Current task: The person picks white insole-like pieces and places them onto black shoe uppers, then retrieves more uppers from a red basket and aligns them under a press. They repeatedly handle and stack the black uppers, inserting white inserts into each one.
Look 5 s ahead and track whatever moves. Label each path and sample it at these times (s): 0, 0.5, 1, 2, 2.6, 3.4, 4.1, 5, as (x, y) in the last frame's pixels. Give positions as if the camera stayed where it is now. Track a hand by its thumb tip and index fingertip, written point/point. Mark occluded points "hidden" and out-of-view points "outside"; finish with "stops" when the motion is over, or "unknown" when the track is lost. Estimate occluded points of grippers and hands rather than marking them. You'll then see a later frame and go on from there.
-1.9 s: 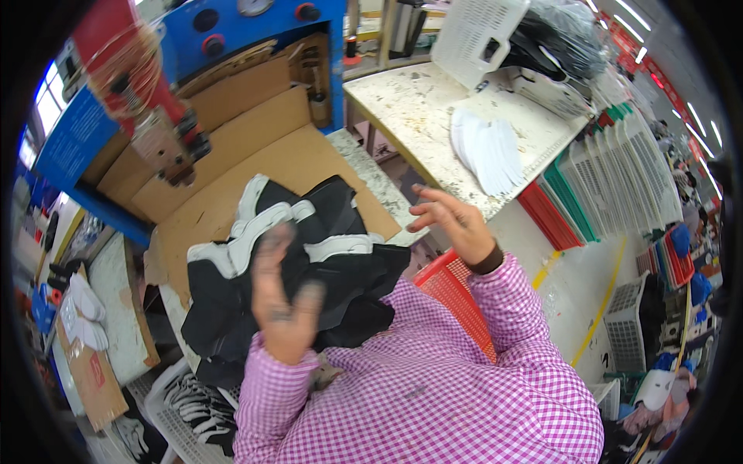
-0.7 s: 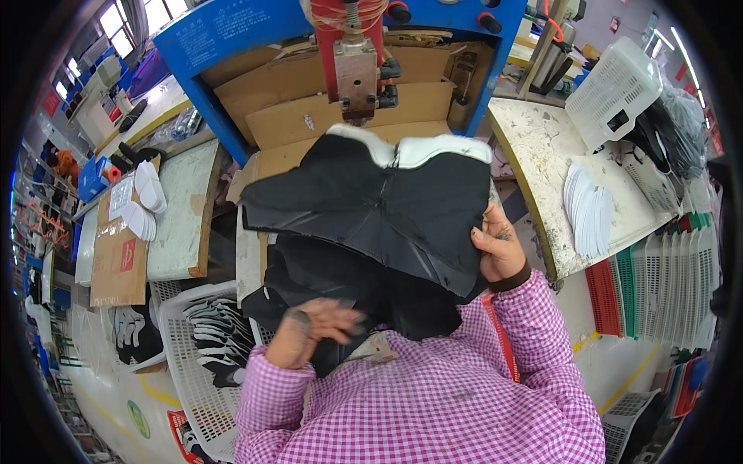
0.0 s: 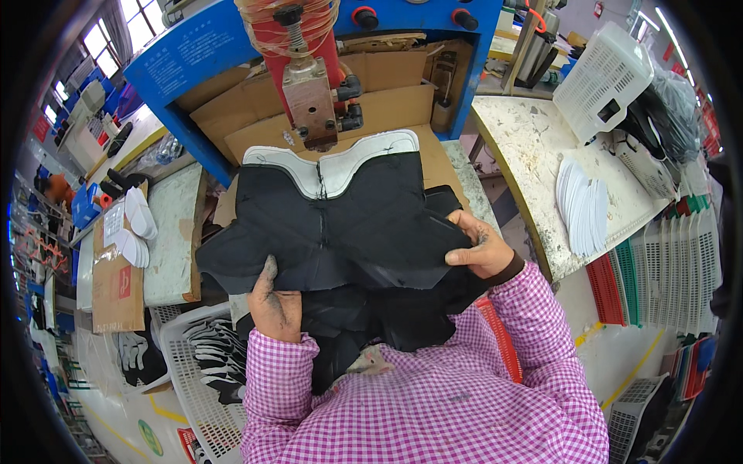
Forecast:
black shoe upper with white collar: (324, 230) (322, 206) (251, 184) (317, 161) (285, 165) (337, 180) (319, 143) (354, 108)
left hand: (272, 262)/(260, 240) (262, 253)/(250, 236) (188, 261)/(186, 247) (217, 206)/(218, 193) (197, 217)/(194, 204) (260, 216)/(255, 208) (234, 189)/(236, 178) (253, 171)/(247, 161)
right hand: (445, 250)/(445, 230) (447, 201)/(455, 197) (381, 146)/(383, 140) (446, 172)/(449, 159) (419, 156)/(419, 148) (486, 178)/(483, 167) (484, 161)/(482, 149) (427, 125)/(431, 118)

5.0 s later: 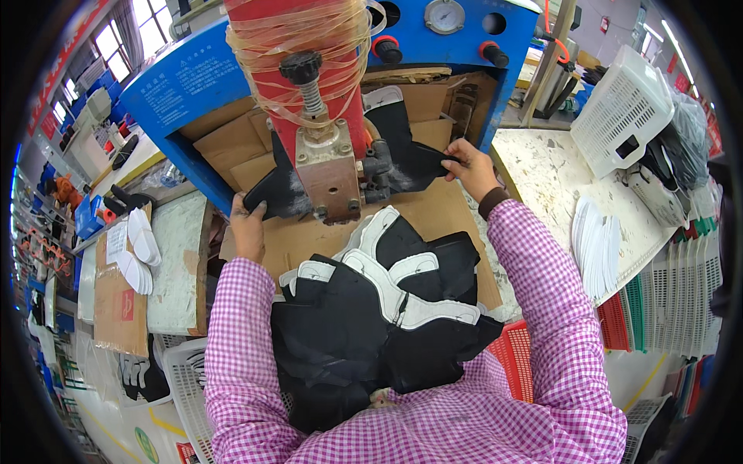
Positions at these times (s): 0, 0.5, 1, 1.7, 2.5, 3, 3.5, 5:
black shoe upper with white collar: (377, 172) (384, 190) stops
black shoe upper with white collar: (381, 346) (381, 346) (367, 376) (311, 299) (294, 249) (312, 269) (380, 231) (346, 233)
left hand: (260, 205)/(254, 194) (263, 205)/(251, 194) (237, 321)/(238, 305) (251, 337)/(246, 317) (215, 286)/(212, 268) (215, 316)/(209, 296) (268, 239)/(273, 223) (233, 255)/(232, 235)
right hand: (445, 164)/(449, 156) (439, 205)/(439, 177) (437, 370)/(440, 348) (492, 298)/(441, 273) (424, 201)/(421, 202) (447, 223)/(438, 220) (509, 230)/(501, 219) (481, 217)/(471, 207)

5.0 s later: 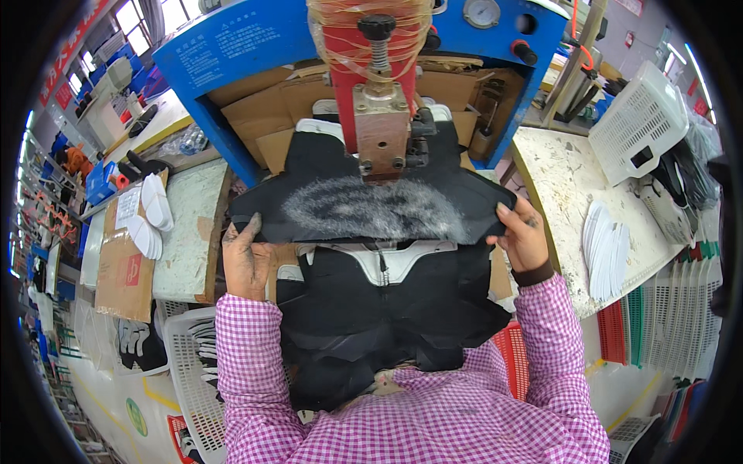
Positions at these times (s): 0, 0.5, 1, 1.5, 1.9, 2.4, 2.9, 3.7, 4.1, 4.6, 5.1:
black shoe upper with white collar: (374, 203) (432, 210) (392, 155) (394, 173) (334, 173) stops
black shoe upper with white collar: (385, 316) (385, 316) (385, 316) (385, 316) (380, 321) (393, 311) (354, 240) (322, 226) (455, 225) (417, 202) (420, 230)
left hand: (253, 220)/(254, 200) (313, 212)/(312, 198) (273, 187)/(264, 170) (294, 206)/(288, 196) (254, 247)/(247, 229) (320, 332)/(328, 310) (310, 270)/(307, 251) (209, 260)/(217, 242) (346, 228)/(346, 210) (303, 222)/(293, 199) (315, 245)/(307, 221)
right hand: (501, 203)/(493, 194) (551, 222)/(544, 208) (470, 149)/(474, 139) (467, 178)/(470, 158) (447, 269)/(453, 241) (478, 236)/(485, 223) (487, 269)/(470, 255) (440, 202)/(436, 200) (561, 239)/(556, 230) (524, 201)/(521, 183) (534, 225)/(534, 209)

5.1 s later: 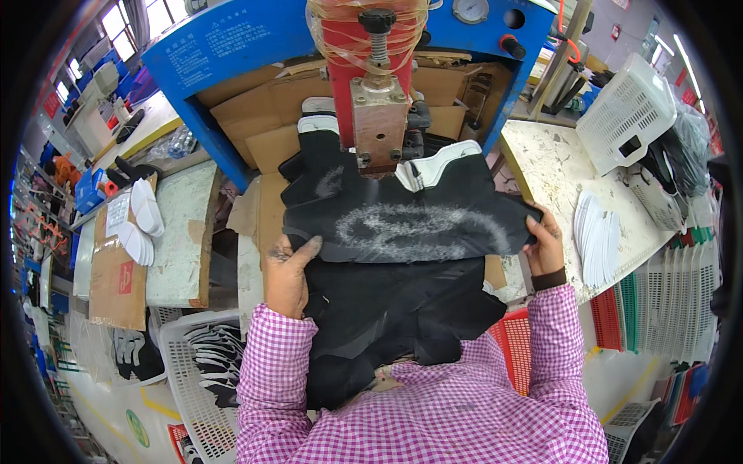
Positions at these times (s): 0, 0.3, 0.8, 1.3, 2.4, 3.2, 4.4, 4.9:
black shoe upper with white collar: (416, 223) (305, 218) (429, 202) (361, 177) (327, 165) stops
black shoe upper with white collar: (389, 299) (389, 299) (389, 299) (389, 299) (389, 299) (400, 285) (370, 239) (347, 201)
left hand: (309, 243)/(300, 219) (203, 250)/(196, 235) (318, 218)/(305, 193) (252, 217)/(245, 201) (275, 228)/(272, 220) (332, 359)/(326, 307) (239, 265)/(244, 249) (222, 215)/(219, 202)
right hand: (526, 216)/(525, 199) (428, 201)/(423, 184) (542, 206)/(539, 188) (449, 152)/(452, 135) (433, 242)/(440, 210) (472, 249)/(467, 231) (503, 222)/(495, 216) (465, 204)/(465, 178)

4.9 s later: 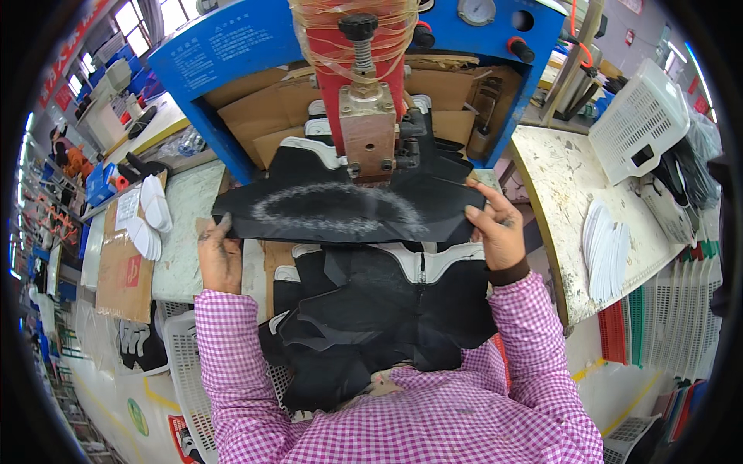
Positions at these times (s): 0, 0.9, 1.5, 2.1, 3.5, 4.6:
black shoe upper with white collar: (348, 206) (390, 213) (451, 215) (354, 199) (436, 173) (436, 173)
black shoe upper with white collar: (416, 311) (416, 311) (416, 311) (416, 311) (399, 305) (287, 222)
left hand: (226, 215)/(224, 203) (289, 226)/(281, 222) (337, 218)/(329, 216) (247, 230)/(245, 215) (327, 333)/(316, 290) (191, 264)/(198, 250)
right hand: (470, 212)/(471, 185) (515, 216)/(514, 196) (568, 229)/(569, 210) (477, 200)/(476, 186) (461, 257)/(468, 232) (418, 189)/(412, 187)

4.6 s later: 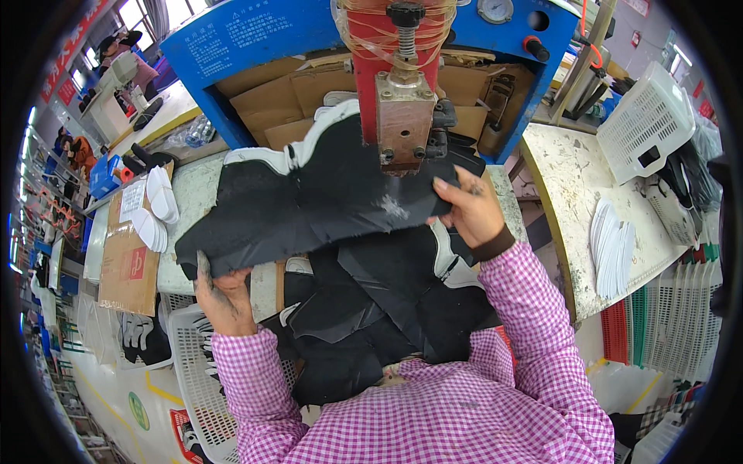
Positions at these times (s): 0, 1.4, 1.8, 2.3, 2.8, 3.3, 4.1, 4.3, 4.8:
black shoe upper with white collar: (304, 211) (352, 203) (360, 206) (379, 200) (396, 201) (348, 222) (380, 196) stops
black shoe upper with white collar: (412, 290) (412, 290) (412, 290) (412, 290) (412, 290) (412, 290) (414, 291) (417, 300) (539, 335)
left hand: (201, 255)/(208, 240) (241, 236)/(236, 236) (247, 237)/(240, 236) (252, 225)/(247, 210) (268, 226)/(264, 213) (236, 257)/(233, 241) (289, 218)/(285, 218) (289, 218)/(285, 218) (275, 224)/(277, 220)
right hand: (436, 181)/(429, 179) (488, 208)/(481, 197) (486, 211)/(479, 201) (508, 214)/(501, 202) (531, 214)/(526, 200) (471, 229)/(470, 213) (465, 290)/(472, 262) (464, 304)/(474, 270) (582, 283)/(572, 269)

